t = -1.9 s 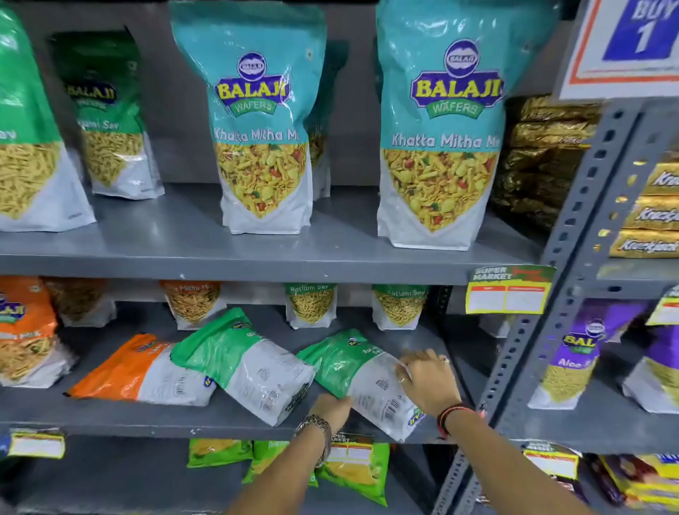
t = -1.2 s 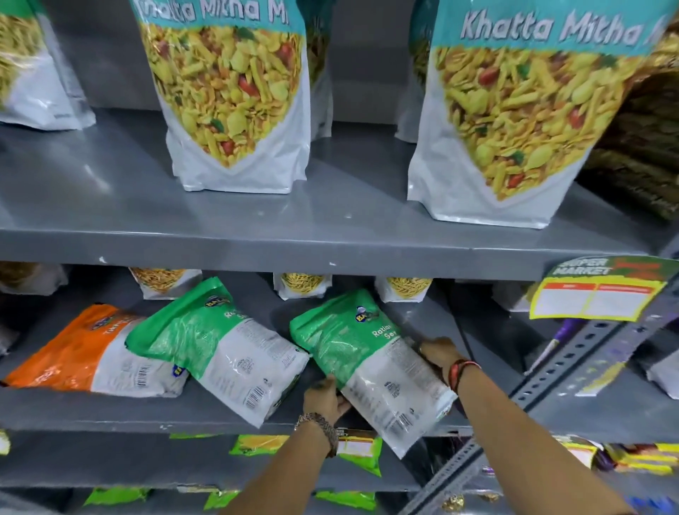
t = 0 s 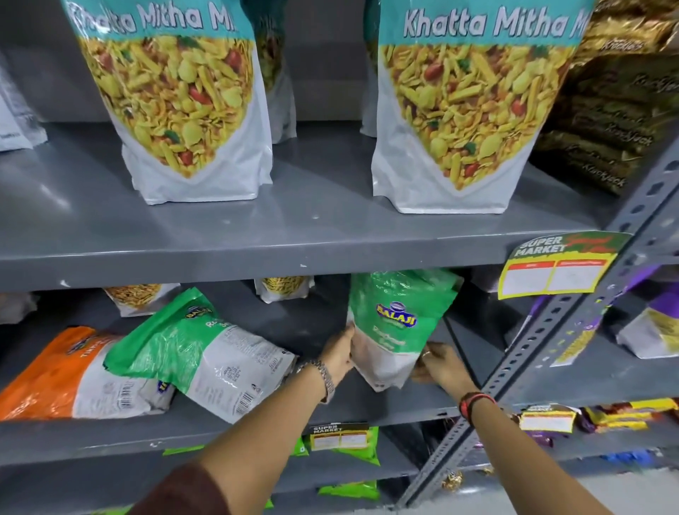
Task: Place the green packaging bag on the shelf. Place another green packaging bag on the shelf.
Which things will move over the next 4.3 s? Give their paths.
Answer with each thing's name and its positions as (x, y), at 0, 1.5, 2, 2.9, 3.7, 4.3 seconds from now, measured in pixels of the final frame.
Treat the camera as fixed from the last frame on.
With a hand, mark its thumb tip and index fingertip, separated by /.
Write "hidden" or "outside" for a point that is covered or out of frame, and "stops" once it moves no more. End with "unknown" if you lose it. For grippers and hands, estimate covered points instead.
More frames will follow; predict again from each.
green Balaji Ratlami Sev bag: (395, 324) (407, 307) (427, 317) stops
green Balaji Ratlami Sev bag: (207, 356) (207, 356) (216, 360) (254, 344) (279, 335) (280, 332)
left hand: (356, 324)/(365, 331) (336, 341)/(343, 341) (182, 391)/(182, 395) (206, 351)/(197, 362) (250, 355)/(262, 366) (239, 358)/(246, 363)
right hand: (420, 350)/(409, 356) (421, 362)/(410, 374) (298, 341)/(295, 352) (315, 349)/(291, 347) (315, 339)/(308, 371) (314, 356)/(302, 366)

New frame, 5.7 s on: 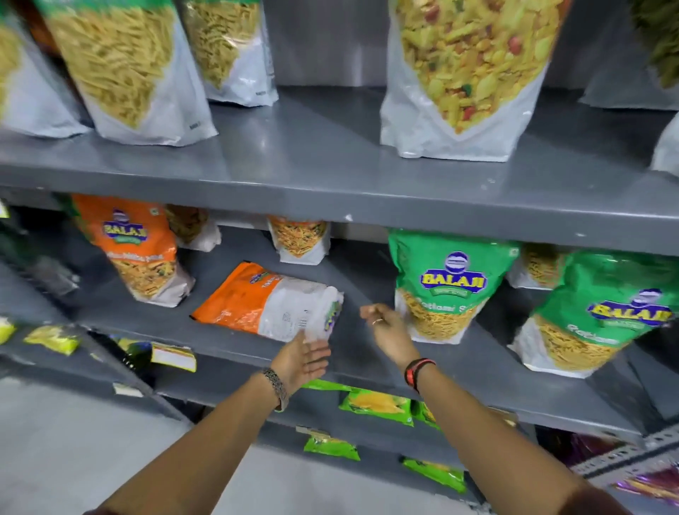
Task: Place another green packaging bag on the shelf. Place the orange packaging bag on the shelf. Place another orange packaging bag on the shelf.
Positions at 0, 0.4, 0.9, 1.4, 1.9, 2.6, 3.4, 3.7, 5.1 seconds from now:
orange Balaji Tikha Mitha Mix bag: (271, 304) (261, 303) (234, 285) (264, 267) (283, 275) (267, 273) (281, 264) (282, 259) (265, 258)
left hand: (306, 331)/(328, 346) (237, 325)/(240, 333) (200, 283)/(199, 291) (230, 241)/(245, 249) (263, 272)/(274, 287) (262, 317)/(267, 322) (278, 294)/(277, 276) (222, 318)/(219, 302) (137, 304)/(129, 283)
right hand: (375, 318)/(363, 318) (302, 266)/(309, 275) (299, 282)/(291, 290) (319, 279)/(306, 279) (308, 313)/(295, 318) (303, 246)/(302, 258) (322, 279)/(318, 283) (282, 315)/(277, 315) (168, 308)/(196, 287)

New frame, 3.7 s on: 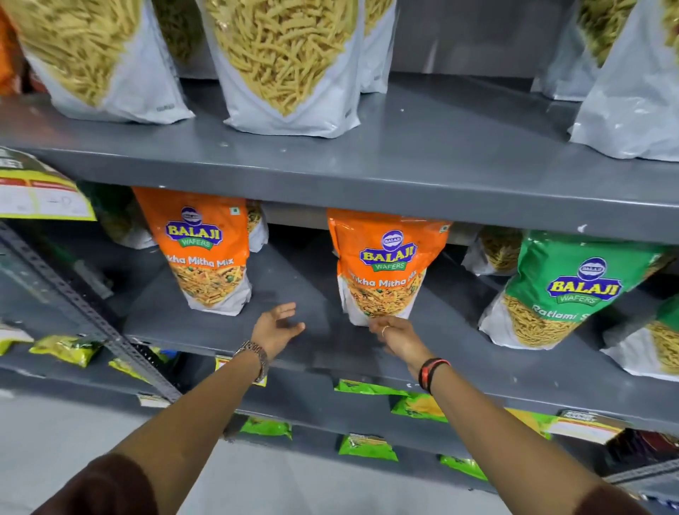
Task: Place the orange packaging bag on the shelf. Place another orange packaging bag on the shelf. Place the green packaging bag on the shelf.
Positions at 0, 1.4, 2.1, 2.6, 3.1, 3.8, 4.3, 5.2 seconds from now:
green Balaji Ratlami Sev bag: (652, 342) (652, 342) (652, 342) (652, 342) (652, 342) (652, 342) (652, 342) (658, 311)
green Balaji Ratlami Sev bag: (562, 292) (562, 292) (562, 292) (562, 292) (562, 292) (562, 292) (534, 290) (515, 290)
orange Balaji Tikha Mitha Mix bag: (384, 265) (366, 264) (381, 266) (360, 266) stops
left hand: (301, 329)/(291, 310) (194, 313)/(178, 288) (369, 304)/(339, 267) (347, 282)/(336, 262) (338, 290)/(327, 275) (489, 352)/(462, 325) (557, 319)/(508, 293) (637, 366)/(590, 331)
right hand: (375, 324)/(368, 324) (243, 319)/(267, 294) (393, 311)/(428, 279) (363, 301)/(395, 281) (361, 306)/(389, 284) (553, 361)/(570, 344) (551, 338)/(565, 317) outside

